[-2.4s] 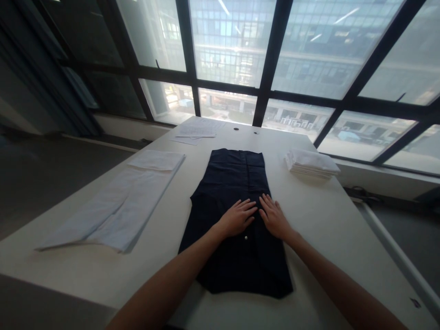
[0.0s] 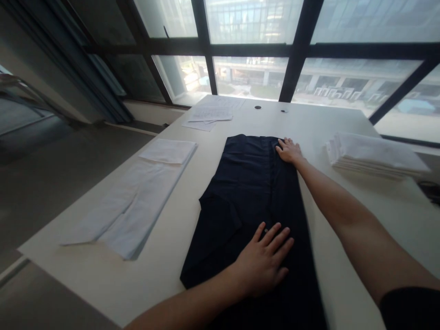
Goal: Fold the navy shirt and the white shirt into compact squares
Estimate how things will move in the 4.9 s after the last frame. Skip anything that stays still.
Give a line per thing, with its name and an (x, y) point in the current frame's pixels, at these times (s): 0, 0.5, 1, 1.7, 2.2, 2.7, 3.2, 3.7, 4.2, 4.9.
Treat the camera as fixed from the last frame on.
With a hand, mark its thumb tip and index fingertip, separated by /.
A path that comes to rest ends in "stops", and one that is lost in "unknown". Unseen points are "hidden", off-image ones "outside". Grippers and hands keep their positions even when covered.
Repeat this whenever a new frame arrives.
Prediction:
navy button-up shirt: (251, 222) (251, 222) (251, 222) (251, 222) (256, 225) (273, 233) (270, 231) (270, 230) (292, 225) (283, 215)
left hand: (291, 273)/(296, 241) (291, 272)/(296, 241) (291, 271)/(295, 241) (218, 209)/(219, 196) (214, 216)/(214, 202) (262, 228)/(262, 207) (254, 232)/(260, 213) (257, 231)/(261, 212) (298, 288)/(306, 263) (229, 188)/(229, 173)
right hand: (276, 147)/(279, 140) (288, 140)/(288, 137) (284, 202)/(279, 187) (290, 226)/(282, 208) (289, 225)/(282, 207) (289, 225)/(282, 208) (290, 224)/(283, 207) (281, 257)/(278, 231) (328, 227)/(309, 211) (292, 235)/(294, 212)

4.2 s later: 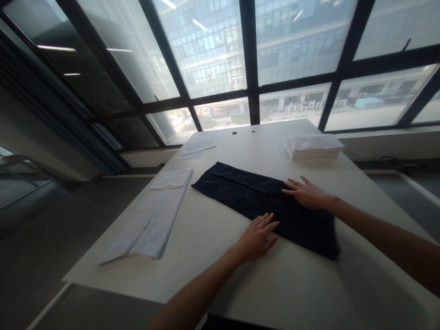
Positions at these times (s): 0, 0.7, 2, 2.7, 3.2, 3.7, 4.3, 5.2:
navy button-up shirt: (268, 203) (265, 201) (263, 200) (259, 203) (255, 203) (251, 203) (238, 205) (238, 205)
left hand: (275, 236)/(279, 222) (222, 193)/(220, 183) (230, 188)/(227, 181) (217, 197)/(211, 191) (280, 203)/(277, 189) (277, 201)/(276, 189) (264, 192)/(257, 180) (268, 198)/(267, 188)
right hand: (293, 198)/(279, 191) (272, 211)/(269, 195) (268, 193)/(267, 183) (278, 181)/(278, 173) (322, 181)/(325, 180) (317, 174)/(314, 172) (283, 175)/(277, 172) (269, 184)/(269, 176)

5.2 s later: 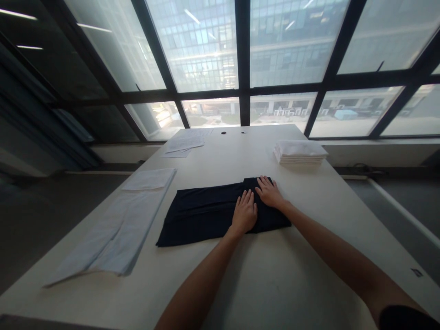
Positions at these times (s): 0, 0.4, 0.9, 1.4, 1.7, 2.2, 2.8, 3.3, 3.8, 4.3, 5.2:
navy button-up shirt: (223, 212) (223, 212) (223, 212) (227, 212) (226, 212) (235, 211) (242, 209) stops
right hand: (257, 188)/(257, 180) (269, 212)/(267, 199) (247, 193)/(250, 183) (247, 193)/(250, 184) (246, 195)/(246, 185) unknown

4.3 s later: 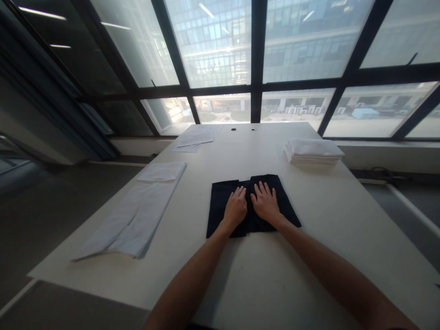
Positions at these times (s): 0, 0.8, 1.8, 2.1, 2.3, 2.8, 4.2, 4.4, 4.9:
navy button-up shirt: (250, 206) (250, 206) (251, 206) (249, 205) (244, 206) (228, 212) (242, 209) (257, 204) (261, 205)
left hand: (244, 199)/(247, 189) (243, 199)/(242, 189) (243, 198)/(243, 189) (242, 198)/(244, 189) (234, 189)/(237, 183) (218, 189)/(223, 189) (211, 191)/(212, 183) (228, 193)/(235, 186) (245, 201)/(241, 188)
right hand: (252, 195)/(255, 185) (255, 195)/(254, 185) (284, 193)/(286, 188) (279, 190)/(275, 184) (262, 183)/(261, 173) (225, 189)/(222, 186) (246, 212)/(231, 206) (259, 199)/(245, 198) (256, 199)/(259, 186)

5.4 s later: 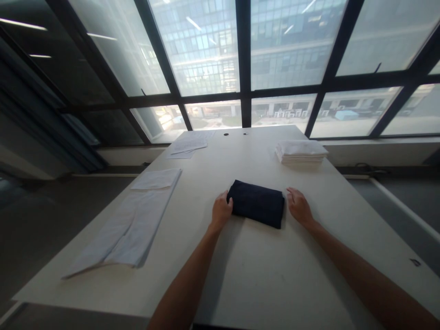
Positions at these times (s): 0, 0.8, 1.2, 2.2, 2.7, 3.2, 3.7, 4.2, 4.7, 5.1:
navy button-up shirt: (256, 203) (263, 203) (266, 195) (291, 158) (300, 145) stops
white shirt: (133, 220) (133, 220) (133, 220) (133, 220) (133, 220) (133, 220) (133, 220) (133, 220) (140, 215) (202, 205)
left hand: (231, 198)/(230, 190) (242, 202)/(240, 191) (246, 196)/(238, 188) (241, 191)/(239, 190) (244, 192)/(248, 194) (245, 195)/(252, 199) (251, 209)/(255, 209) (163, 203)/(161, 196) (151, 215)/(142, 210) (207, 218)/(204, 204)
right hand: (288, 193)/(284, 188) (261, 225)/(256, 236) (278, 197)/(278, 193) unknown

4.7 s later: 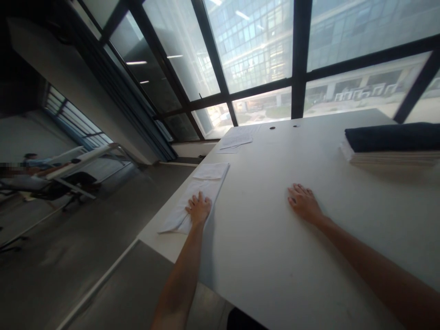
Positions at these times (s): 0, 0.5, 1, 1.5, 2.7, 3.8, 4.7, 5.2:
white shirt: (199, 196) (248, 197) (291, 210) hidden (309, 212) (282, 192) (300, 195) (296, 198)
left hand: (207, 198)/(200, 193) (252, 211)/(249, 197) (274, 214)/(279, 201) (273, 213)/(278, 202) (255, 203)/(260, 195) (278, 220)/(272, 202) (281, 204)/(279, 193) (270, 207)/(270, 210)
right hand: (291, 197)/(289, 189) (292, 188)/(291, 179) (300, 199)/(297, 194) unknown

